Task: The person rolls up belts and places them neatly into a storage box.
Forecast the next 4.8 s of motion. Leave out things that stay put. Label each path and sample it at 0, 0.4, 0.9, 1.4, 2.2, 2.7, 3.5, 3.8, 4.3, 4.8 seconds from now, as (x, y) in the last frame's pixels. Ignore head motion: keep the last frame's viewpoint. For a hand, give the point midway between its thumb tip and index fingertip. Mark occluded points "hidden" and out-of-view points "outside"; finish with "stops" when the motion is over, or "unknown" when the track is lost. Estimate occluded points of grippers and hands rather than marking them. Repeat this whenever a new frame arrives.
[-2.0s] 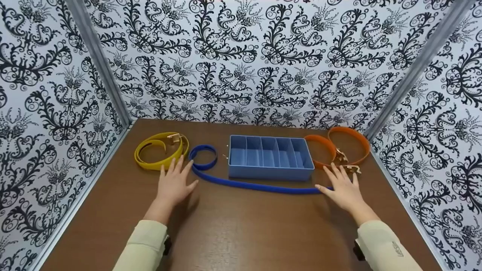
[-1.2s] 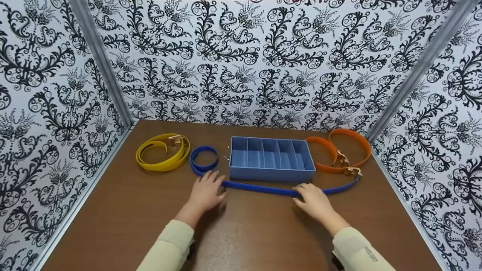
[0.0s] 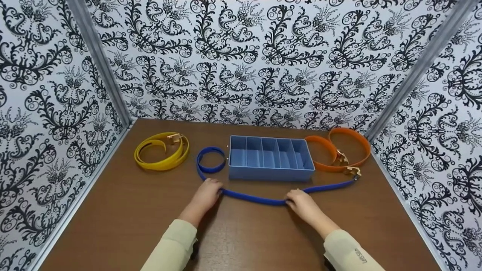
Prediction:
blue belt with gold buckle: (255, 199) (255, 204) (255, 204) (260, 203) (274, 206) (276, 197) (272, 192) (277, 191) (285, 192) (287, 191)
left hand: (222, 192) (219, 193) (206, 194) (207, 199) (223, 207) (217, 194) (206, 192) (198, 190) (189, 188) (182, 187)
right hand: (287, 203) (290, 209) (300, 211) (288, 210) (249, 210) (248, 211) (257, 224) (266, 224) (277, 225) (285, 225)

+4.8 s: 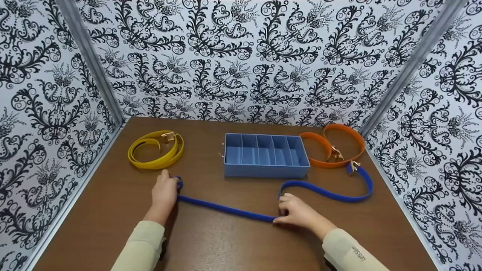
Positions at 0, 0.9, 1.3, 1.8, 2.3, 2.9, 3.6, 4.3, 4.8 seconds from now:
blue belt with gold buckle: (282, 188) (273, 198) (273, 195) (274, 195) (274, 194) (301, 176) stops
left hand: (178, 186) (186, 189) (189, 195) (195, 201) (201, 198) (204, 196) (220, 198) (226, 200) (235, 200)
right hand: (281, 222) (285, 202) (285, 199) (284, 198) (284, 197) (279, 188) (242, 201) stops

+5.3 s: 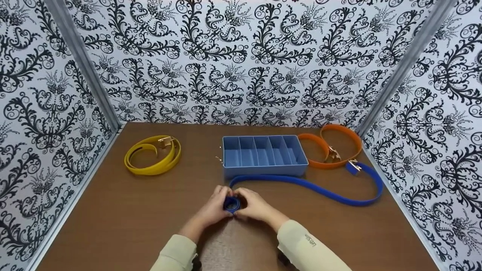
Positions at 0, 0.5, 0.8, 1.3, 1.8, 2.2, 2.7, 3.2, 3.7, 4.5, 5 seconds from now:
blue belt with gold buckle: (297, 181) (295, 180) (295, 179) (295, 179) (295, 178) (294, 178) (294, 179) (296, 185) (295, 198) (293, 189) (294, 196)
left hand: (234, 208) (225, 206) (220, 201) (225, 196) (225, 190) (225, 192) (229, 193) (231, 192) (230, 191) (231, 189) (234, 189)

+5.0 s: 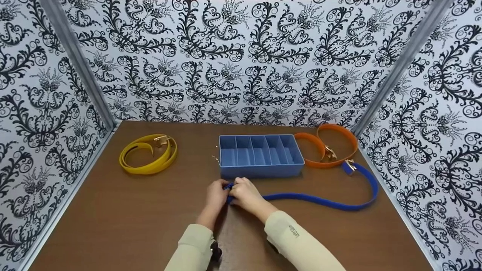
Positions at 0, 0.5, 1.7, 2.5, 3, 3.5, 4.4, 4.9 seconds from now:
blue belt with gold buckle: (290, 196) (288, 198) (285, 198) (281, 196) (280, 199) (282, 204) (277, 202) (278, 206)

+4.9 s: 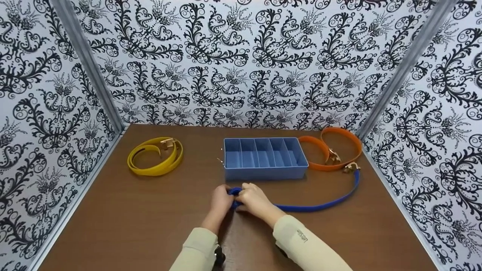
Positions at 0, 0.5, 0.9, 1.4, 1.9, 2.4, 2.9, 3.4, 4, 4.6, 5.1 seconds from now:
blue belt with gold buckle: (282, 208) (241, 208) (238, 207) (235, 202) (239, 205) (238, 203) (236, 201) (238, 204) (236, 201) (238, 207) (235, 201)

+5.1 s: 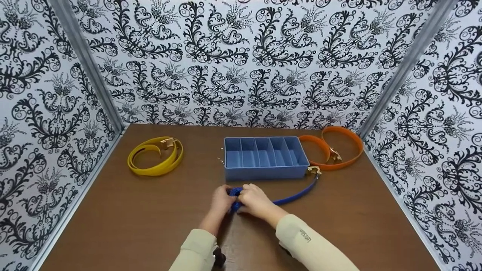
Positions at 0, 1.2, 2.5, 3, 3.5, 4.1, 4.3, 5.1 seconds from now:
blue belt with gold buckle: (236, 201) (241, 205) (241, 204) (242, 202) (245, 206) (241, 202) (241, 202) (241, 206)
right hand: (241, 210) (246, 213) (245, 213) (244, 213) (251, 214) (246, 215) stops

